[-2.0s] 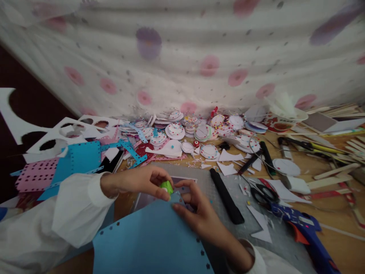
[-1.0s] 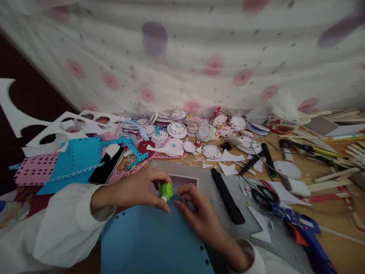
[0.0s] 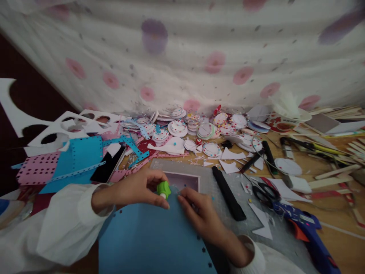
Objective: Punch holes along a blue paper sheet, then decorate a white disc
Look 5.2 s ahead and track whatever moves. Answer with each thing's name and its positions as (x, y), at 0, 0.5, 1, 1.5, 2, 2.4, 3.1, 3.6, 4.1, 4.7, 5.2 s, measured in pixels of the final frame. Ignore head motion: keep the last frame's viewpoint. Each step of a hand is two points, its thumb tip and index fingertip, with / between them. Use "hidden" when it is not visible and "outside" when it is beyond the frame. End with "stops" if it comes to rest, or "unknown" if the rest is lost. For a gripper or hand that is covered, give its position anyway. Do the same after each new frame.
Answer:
blue paper sheet with punched edges: (154, 241) (159, 240) (160, 240) (160, 240) (146, 248) (146, 245) (150, 249) (155, 244) (155, 244) (156, 240) (156, 244)
small green craft punch: (163, 190) (166, 187) (167, 189) (168, 189) (166, 192) (162, 189) (171, 192) (165, 188) (164, 189) stops
left hand: (170, 210)/(165, 192) (170, 207)/(172, 192) (168, 207)/(172, 193) (174, 204)/(172, 193) (171, 206)/(168, 197) (167, 206)/(165, 195) (175, 204)/(173, 196) (170, 206)/(169, 199) (168, 207)/(171, 195) (170, 210)/(167, 198) (172, 206)/(168, 197)
right hand: (179, 198)/(182, 210) (179, 198)/(182, 211) (180, 198)/(182, 209) (180, 198)/(180, 209) (174, 199)/(172, 190) (169, 194)/(175, 200) (163, 208)/(163, 185) (173, 202)/(185, 202) (171, 198)/(183, 201) (173, 199)/(189, 201) (172, 197)/(179, 197)

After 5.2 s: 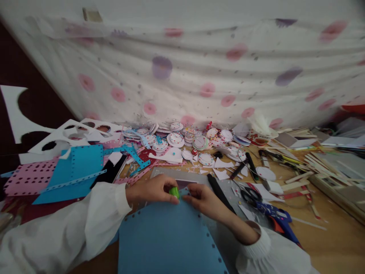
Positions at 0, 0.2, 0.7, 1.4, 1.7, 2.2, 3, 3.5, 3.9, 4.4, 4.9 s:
blue paper sheet with punched edges: (168, 240) (170, 241) (170, 240) (175, 240) (179, 235) (176, 224) (170, 218) (169, 221) (169, 224) (169, 228) (167, 233)
small green craft punch: (174, 193) (177, 195) (178, 194) (183, 192) (190, 192) (182, 182) (174, 185) (171, 188) (171, 191) stops
left hand: (180, 205)/(175, 199) (180, 206)/(180, 201) (185, 206)/(180, 203) (182, 203)/(183, 194) (155, 211)/(149, 206) (157, 192)/(157, 196) (159, 187)/(158, 193) (161, 185)/(161, 192) (160, 186)/(160, 193) (158, 188)/(159, 196) (174, 207)/(176, 189)
right hand: (180, 197)/(185, 199) (175, 212)/(170, 188) (182, 212)/(174, 186) (181, 196)/(175, 191) (191, 194)/(189, 191) (176, 195)/(177, 181) (172, 196)/(167, 183) (169, 201)/(165, 188) (168, 204)/(165, 190) (168, 206)/(165, 197) (174, 203)/(166, 194)

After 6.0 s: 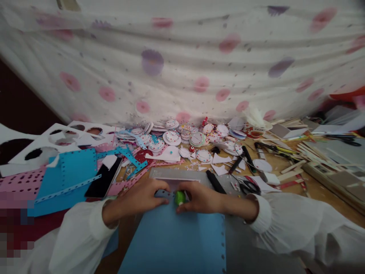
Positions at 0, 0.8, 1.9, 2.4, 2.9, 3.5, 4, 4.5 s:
blue paper sheet with punched edges: (178, 242) (156, 236) (175, 242) (174, 243) (175, 238) stops
small green craft punch: (180, 199) (189, 199) (175, 194) (173, 194) (174, 194) stops
left hand: (166, 202)/(171, 194) (149, 196)/(150, 196) (171, 206)/(172, 189) (178, 210)/(171, 199) (167, 207)/(159, 203) (165, 215)/(167, 199) (177, 207)/(175, 194) (168, 207)/(174, 191)
right hand: (177, 214)/(173, 198) (188, 215)/(181, 201) (175, 204)/(168, 195) (176, 202)/(165, 196) (176, 205)/(171, 195) (175, 206)/(169, 197) (180, 202)/(170, 193) (177, 206)/(168, 194)

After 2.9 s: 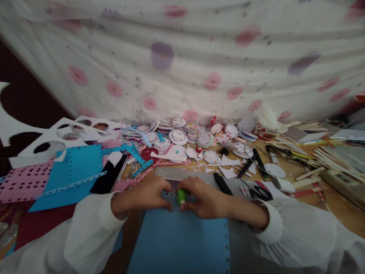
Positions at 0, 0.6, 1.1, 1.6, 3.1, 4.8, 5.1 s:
blue paper sheet with punched edges: (181, 244) (178, 247) (180, 246) (179, 244) (176, 249) (174, 232) (174, 232)
left hand: (173, 209)/(165, 204) (171, 218)/(173, 201) (184, 211)/(182, 196) (174, 209)/(181, 193) unknown
right hand: (183, 209)/(178, 197) (182, 209)/(175, 199) (187, 205)/(176, 195) (184, 210)/(175, 196) (185, 207)/(177, 195) (188, 202)/(181, 190) (188, 204)/(179, 192)

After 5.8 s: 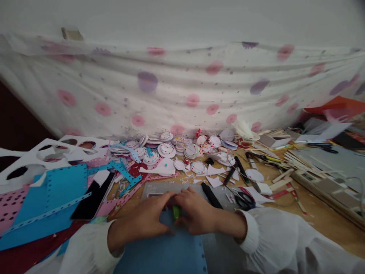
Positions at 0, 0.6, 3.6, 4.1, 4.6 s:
blue paper sheet with punched edges: (163, 254) (167, 252) (171, 269) (171, 251) (171, 251)
small green craft punch: (176, 212) (177, 213) (205, 197) stops
black utility knife: (212, 196) (212, 196) (212, 196) (212, 196) (217, 211)
left hand: (171, 229)/(181, 202) (180, 228)/(183, 196) outside outside outside

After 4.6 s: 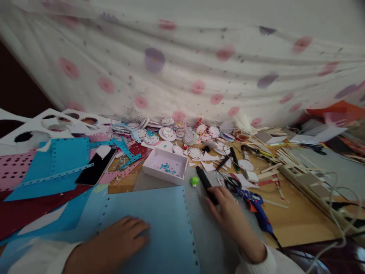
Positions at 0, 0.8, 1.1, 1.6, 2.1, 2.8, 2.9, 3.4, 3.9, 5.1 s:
black utility knife: (207, 186) (196, 186) (215, 198) (210, 204) (208, 203) (199, 196) (197, 196) (195, 196) (193, 198) (204, 229)
left hand: outside/(155, 242) (177, 212)/(185, 179) (180, 204)/(187, 180) (179, 205)/(187, 182) (180, 203)/(187, 182) (179, 197)/(186, 181) (179, 197)/(185, 182) (179, 198)/(185, 182) (179, 198)/(185, 181) (180, 197)/(188, 183)
right hand: (208, 200)/(206, 193) (199, 189)/(194, 181) (209, 197)/(208, 187) (211, 199)/(203, 190) (207, 203)/(201, 194) (200, 200)/(195, 186) (198, 200)/(194, 186) (195, 199)/(192, 186) (200, 208)/(192, 190) (215, 254)/(201, 228)

